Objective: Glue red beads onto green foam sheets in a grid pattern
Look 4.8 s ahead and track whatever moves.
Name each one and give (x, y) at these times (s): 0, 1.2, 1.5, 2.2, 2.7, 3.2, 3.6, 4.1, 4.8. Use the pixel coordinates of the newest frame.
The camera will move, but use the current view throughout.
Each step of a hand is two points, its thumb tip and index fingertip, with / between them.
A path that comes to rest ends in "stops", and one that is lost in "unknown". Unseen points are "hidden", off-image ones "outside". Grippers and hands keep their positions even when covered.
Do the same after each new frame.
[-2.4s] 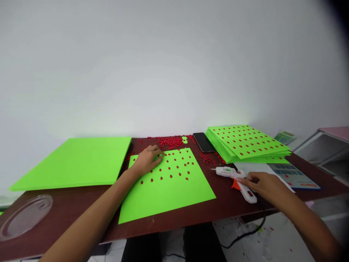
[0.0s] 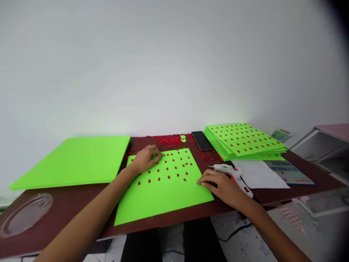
white hot glue gun: (233, 174) (233, 174) (233, 174) (233, 174) (233, 173) (223, 177) (152, 196) (149, 199) (150, 199)
left hand: (159, 156)/(161, 157) (159, 158)/(162, 160) (159, 158)/(163, 159) (159, 159)/(163, 160) (158, 158)/(161, 159) (126, 189)/(136, 181) (112, 241)/(124, 227) (108, 237)/(121, 226) (109, 234)/(120, 227)
right hand: (202, 182)/(198, 186) (199, 178)/(195, 179) (202, 177)/(196, 178) (203, 183)/(196, 182) (231, 175)/(235, 171) (218, 185)/(223, 184) (154, 208)/(155, 210) stops

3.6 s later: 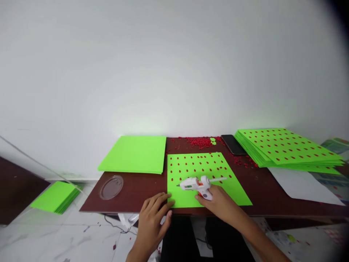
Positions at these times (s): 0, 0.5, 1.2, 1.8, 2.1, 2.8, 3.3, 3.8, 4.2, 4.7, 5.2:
white hot glue gun: (197, 186) (192, 188) (194, 188) (203, 187) (202, 187) (203, 187) (203, 187) (212, 187) stops
left hand: (169, 212)/(176, 205) (167, 209)/(175, 204) (168, 207)/(174, 204) stops
right hand: (197, 195)/(197, 197) (194, 197)/(194, 197) (195, 195)/(195, 197) (203, 195)/(206, 198) (204, 196)/(204, 197) (205, 195)/(206, 199) (206, 194)/(205, 197) (214, 195)/(216, 200) (215, 195)/(217, 200) stops

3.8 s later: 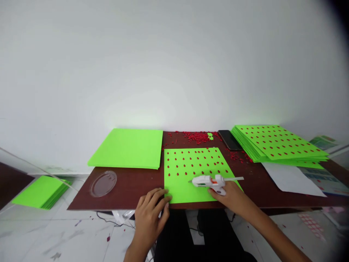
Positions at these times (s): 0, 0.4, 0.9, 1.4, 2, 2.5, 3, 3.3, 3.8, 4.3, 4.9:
white hot glue gun: (210, 182) (210, 183) (210, 182) (211, 183) (254, 174) (251, 174) stops
small bunch of red beads: hidden hidden hidden hidden hidden hidden hidden (199, 155) (200, 181) stops
left hand: (165, 202)/(172, 200) (165, 202)/(172, 199) (166, 202)/(172, 199) (166, 202)/(173, 199) (166, 200)/(171, 198) (167, 196)/(170, 201) (162, 188)/(163, 198) stops
right hand: (210, 189)/(212, 194) (211, 189)/(213, 194) (212, 189)/(215, 195) (211, 190)/(215, 196) (255, 178)/(262, 189) (223, 151)/(220, 149) unknown

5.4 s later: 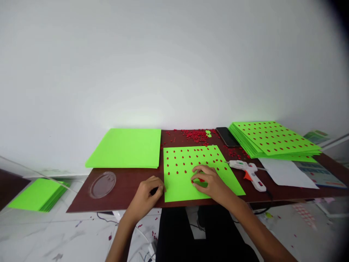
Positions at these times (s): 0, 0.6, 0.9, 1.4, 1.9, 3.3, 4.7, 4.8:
small red bead: hidden hidden hidden hidden hidden (194, 180) (179, 182) (179, 182)
right hand: (195, 183)/(193, 182) (191, 181)/(189, 181) (191, 182)/(188, 181) (192, 182)/(188, 183) (201, 173)/(196, 173) (197, 180)/(193, 180) (182, 185)/(179, 187) (184, 182)/(181, 184)

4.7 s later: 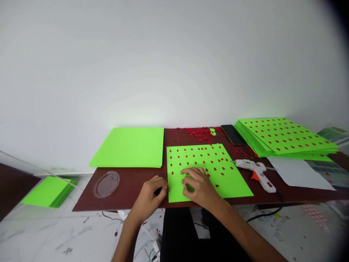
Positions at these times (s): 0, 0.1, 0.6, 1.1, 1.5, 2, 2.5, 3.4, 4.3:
small bunch of red beads: (208, 176) (208, 176) (208, 176) (208, 176) (208, 176) (208, 176) (208, 176) (208, 176) (229, 173)
small red bead: hidden hidden hidden (197, 182) (196, 181) (173, 183) stops
right hand: (186, 184)/(183, 187) (188, 182)/(184, 184) (211, 175)/(207, 176) (202, 180)/(198, 184) (199, 183)/(197, 183) (176, 184)/(175, 184) (179, 182)/(174, 184) (203, 173)/(197, 171) (235, 173)/(230, 171)

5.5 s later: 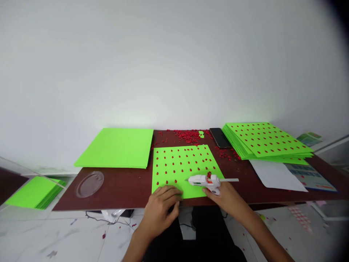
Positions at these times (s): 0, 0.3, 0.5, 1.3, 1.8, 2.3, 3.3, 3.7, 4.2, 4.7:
white hot glue gun: (206, 181) (205, 182) (206, 181) (208, 185) (215, 181) (215, 181) (224, 181) (224, 180) (224, 180) (227, 181)
right hand: (205, 188)/(203, 186) (207, 187)/(205, 187) (207, 187)/(206, 188) (209, 190)/(210, 189) (215, 187)/(215, 189) (217, 187)/(217, 190) (222, 187)/(225, 192) (225, 186)/(229, 190) (227, 187)/(230, 191) (227, 188)/(231, 192)

